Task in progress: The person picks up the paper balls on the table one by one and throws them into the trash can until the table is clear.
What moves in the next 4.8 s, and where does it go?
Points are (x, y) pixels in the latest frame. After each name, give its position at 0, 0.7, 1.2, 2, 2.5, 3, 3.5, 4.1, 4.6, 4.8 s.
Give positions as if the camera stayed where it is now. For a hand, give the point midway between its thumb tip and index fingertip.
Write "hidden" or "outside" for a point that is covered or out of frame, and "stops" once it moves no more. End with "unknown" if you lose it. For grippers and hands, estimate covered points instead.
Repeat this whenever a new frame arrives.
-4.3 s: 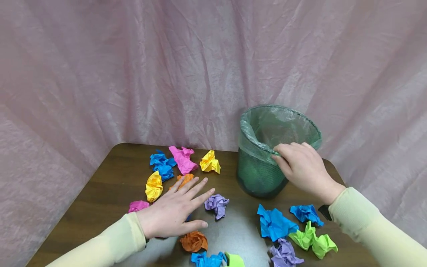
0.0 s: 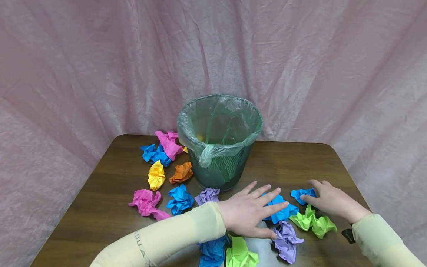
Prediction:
crumpled blue paper ball: (304, 195) (300, 194) (300, 194) (309, 176) (313, 164) (310, 155) (306, 143) (279, 126) (242, 115) (232, 114)
right hand: (301, 188) (294, 193) (296, 195) (304, 175) (307, 163) (305, 152) (301, 140) (275, 123) (239, 115) (231, 115)

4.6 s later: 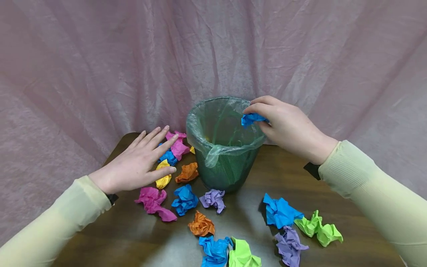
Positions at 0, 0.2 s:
crumpled blue paper ball: (253, 119) (243, 116)

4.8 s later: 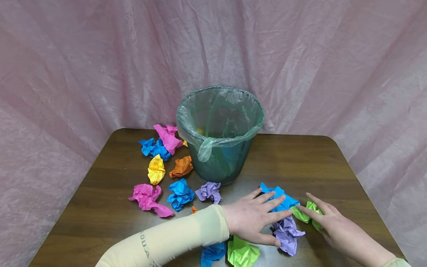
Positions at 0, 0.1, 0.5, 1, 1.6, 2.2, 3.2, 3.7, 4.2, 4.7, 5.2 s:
crumpled lime green paper ball: (310, 214) (309, 214) (314, 218) (317, 220) (320, 219) (325, 198) (323, 175) (325, 168) (321, 156) (317, 149) (301, 128)
right hand: (305, 216) (306, 215) (310, 219) (312, 222) (315, 219) (321, 199) (318, 176) (322, 169) (313, 153) (309, 148) (299, 129)

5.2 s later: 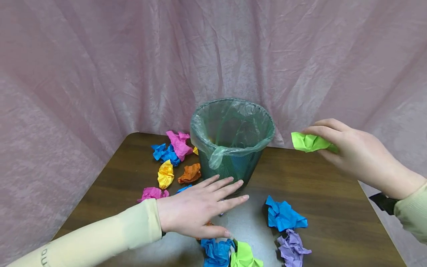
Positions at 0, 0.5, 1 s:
crumpled lime green paper ball: (311, 142) (286, 120) (250, 114)
left hand: (236, 215) (203, 192) (186, 173)
right hand: (309, 143) (282, 122) (248, 113)

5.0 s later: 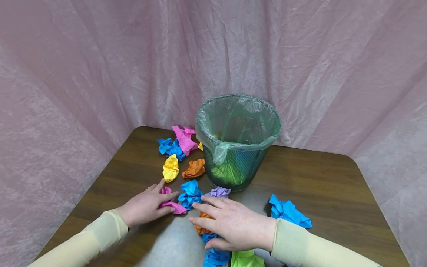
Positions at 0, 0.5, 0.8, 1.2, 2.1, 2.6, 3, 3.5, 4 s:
crumpled pink paper ball: (170, 201) (167, 199) (162, 198) (158, 201) (155, 195) (153, 194) (144, 180) (149, 159) (162, 137)
left hand: (175, 202) (168, 197) (163, 196) (164, 204) (158, 200) (152, 197) (146, 182) (153, 160) (166, 142)
right hand: (196, 232) (191, 226) (188, 224) (187, 225) (183, 224) (177, 222) (169, 219) (167, 216) (181, 197)

